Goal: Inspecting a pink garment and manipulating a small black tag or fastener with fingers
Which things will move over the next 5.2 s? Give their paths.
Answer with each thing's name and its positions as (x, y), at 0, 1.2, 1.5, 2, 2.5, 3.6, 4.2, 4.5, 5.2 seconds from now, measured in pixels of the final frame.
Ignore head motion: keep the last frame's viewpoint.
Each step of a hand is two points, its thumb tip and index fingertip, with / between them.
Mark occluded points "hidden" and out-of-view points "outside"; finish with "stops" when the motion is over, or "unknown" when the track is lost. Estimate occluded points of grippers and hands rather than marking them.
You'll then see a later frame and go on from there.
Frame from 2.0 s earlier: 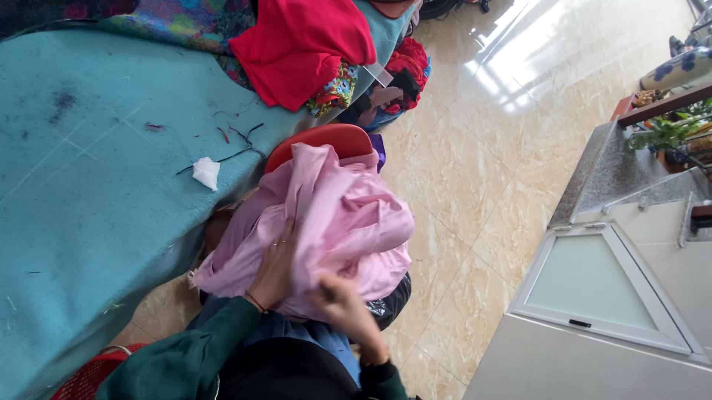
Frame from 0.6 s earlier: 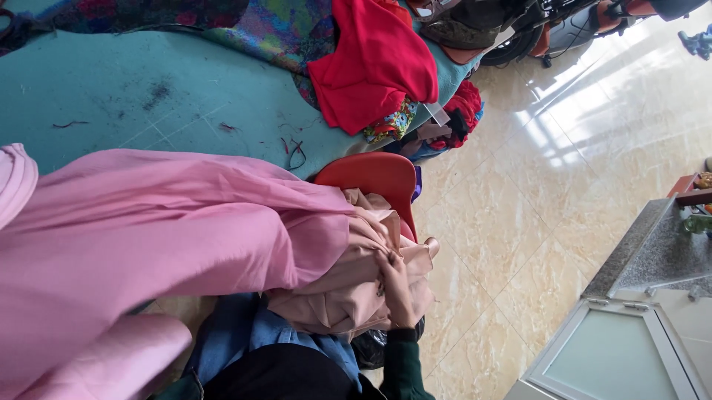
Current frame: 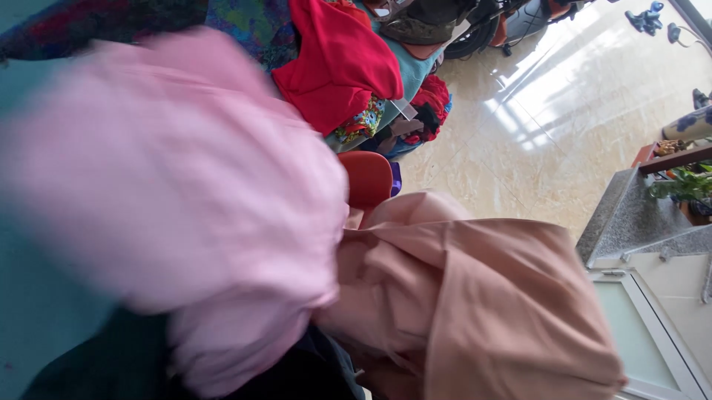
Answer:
light pink garment: (195, 194) (208, 277) stops
peach garment with black label: (462, 300) (375, 261) (344, 254) (336, 251) stops
small thread snips: hidden hidden hidden (371, 292) (345, 291) (376, 277) (362, 281) (360, 285) (362, 288)
left hand: (355, 228)/(350, 200) (304, 224)/(323, 205) (302, 241)/(311, 243) (310, 244)/(337, 242) (321, 260)/(342, 272) (320, 268)/(317, 269) (330, 263)/(334, 262) (330, 264)/(335, 263) (330, 278)/(339, 262)
right hand: (432, 291)/(441, 284) (410, 257)/(405, 252) (338, 275)/(335, 269) (353, 269)/(358, 256) (334, 261)/(332, 257) (354, 261)/(351, 264) stops

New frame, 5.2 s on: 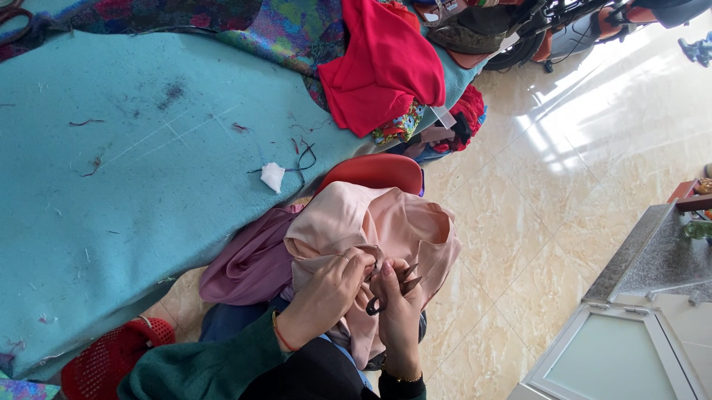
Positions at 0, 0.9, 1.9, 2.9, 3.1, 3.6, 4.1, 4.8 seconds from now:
small thread snips: (393, 289) (374, 282) (372, 284) (386, 318) (406, 308) (390, 302) (384, 300) (391, 291)
left hand: (362, 275)/(373, 260) (365, 266)/(365, 270) (362, 268)/(365, 271) (361, 278)/(358, 263) (365, 284)/(364, 273) (358, 264)/(370, 263) (365, 270)/(368, 269) (374, 276)/(350, 293)
right hand: (388, 266)/(382, 268) (382, 286)/(380, 260) (379, 289)/(375, 264) (377, 286)/(376, 283) (389, 284)/(391, 277) (377, 278)/(381, 264) (390, 277)/(378, 262) (386, 275)/(380, 272)

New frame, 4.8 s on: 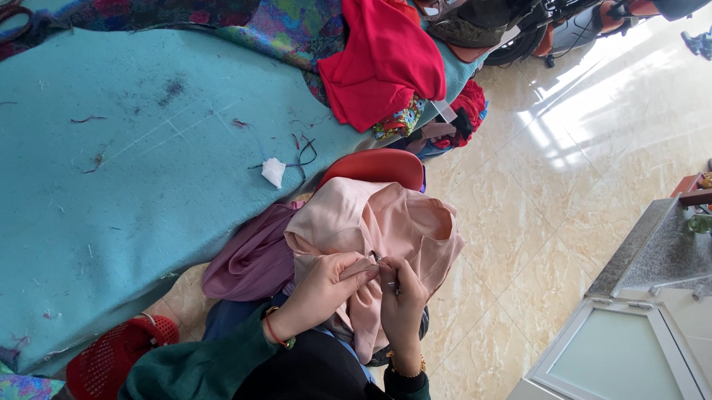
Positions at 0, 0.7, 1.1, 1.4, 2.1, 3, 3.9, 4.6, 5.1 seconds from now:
left hand: (377, 270)/(353, 287) (375, 274)/(372, 276) (370, 268)/(364, 272) (372, 263)/(368, 266) (368, 270)/(374, 263) (367, 273)/(379, 266) (369, 275)/(376, 267) (368, 278)/(378, 272) (369, 279)/(378, 273)
right hand: (389, 269)/(383, 267) (389, 269)/(384, 272) (385, 270)/(391, 258) (387, 289)/(383, 259) (383, 285)/(379, 261) (384, 285)/(382, 264) (384, 292)/(383, 268) stops

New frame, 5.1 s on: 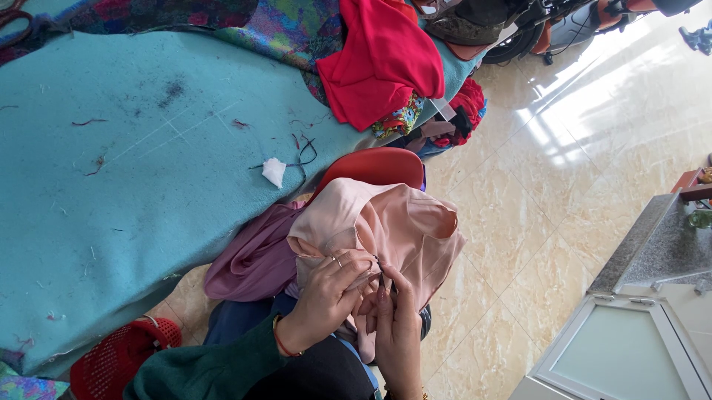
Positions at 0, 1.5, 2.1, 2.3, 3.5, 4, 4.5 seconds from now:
peach garment with black label: (376, 244) (375, 244) (372, 243) (373, 243) (366, 228) (362, 223) (360, 213)
small thread snips: (386, 284) (401, 303) (397, 284) (401, 279) (388, 292) (388, 281) (377, 269)
left hand: (368, 275)/(377, 270) (372, 268)/(371, 271) (372, 271)/(369, 246) (374, 270)/(383, 269) (373, 258)/(370, 261) (363, 256)/(367, 259) (353, 236)/(362, 239)
right hand: (384, 292)/(383, 269) (383, 287)/(387, 266) (388, 269)/(383, 276) (392, 268)/(379, 274) (372, 271)/(379, 253) (382, 260)/(378, 263) (367, 264)/(381, 251)

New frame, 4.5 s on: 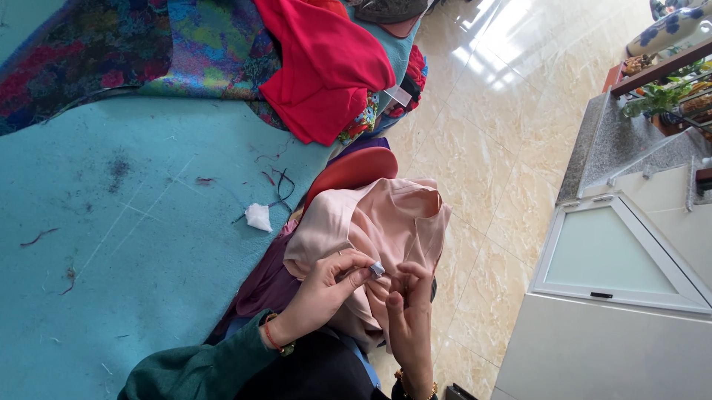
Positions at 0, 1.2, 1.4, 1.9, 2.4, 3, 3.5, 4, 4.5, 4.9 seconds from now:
small thread snips: (403, 291) (397, 282) (401, 281) (402, 281) (397, 282) (383, 282) (385, 282) (386, 282) (388, 282) (394, 272)
left hand: (372, 270)/(380, 269) (374, 266)/(384, 249) (373, 263)/(383, 250) (371, 268)/(383, 253) (370, 264)/(376, 254) (370, 263)/(373, 260) (372, 262)/(376, 262) (374, 263)/(374, 266) (380, 272)/(377, 266) (376, 268)/(386, 255)
right hand: (396, 293)/(398, 269) (386, 261)/(382, 257) (386, 261)/(379, 261) (382, 265)/(375, 260) (379, 274)/(389, 260) (377, 283)/(376, 257) (379, 281)/(377, 259) (381, 282)/(379, 261) (385, 282)/(384, 263) (387, 266)/(375, 257)

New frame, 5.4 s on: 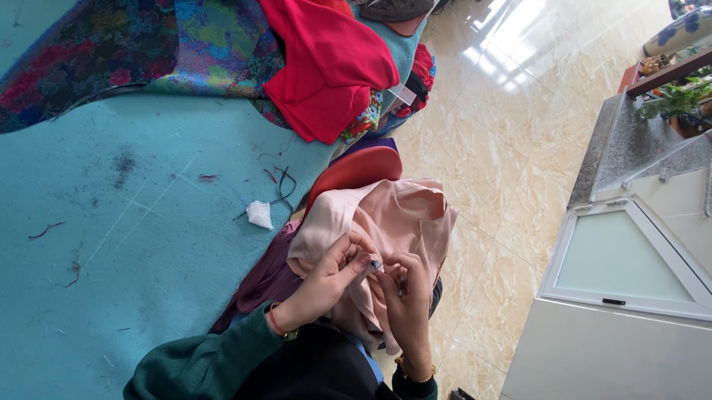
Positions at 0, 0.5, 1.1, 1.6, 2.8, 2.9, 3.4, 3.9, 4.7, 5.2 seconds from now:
small thread snips: (400, 281) (378, 277) (363, 274) (368, 282) (383, 284) (385, 284) (388, 287) (395, 288) (395, 285) (395, 283)
left hand: (369, 257)/(374, 255) (360, 261)/(350, 245) (348, 263)/(336, 254) (350, 257)/(362, 242) (354, 263)/(354, 273) (353, 261)/(355, 271) (360, 269)/(364, 269) (361, 275)/(364, 275) (368, 308)/(371, 308) (362, 272)/(372, 256)
right hand: (381, 271)/(387, 261) (374, 264)/(364, 251) (351, 268)/(348, 282) (357, 271)/(356, 264) (364, 266)/(361, 270) (369, 266)/(365, 267) (372, 268)/(368, 267) (377, 278)/(379, 269) (374, 272)/(371, 272) (384, 264)/(380, 271)

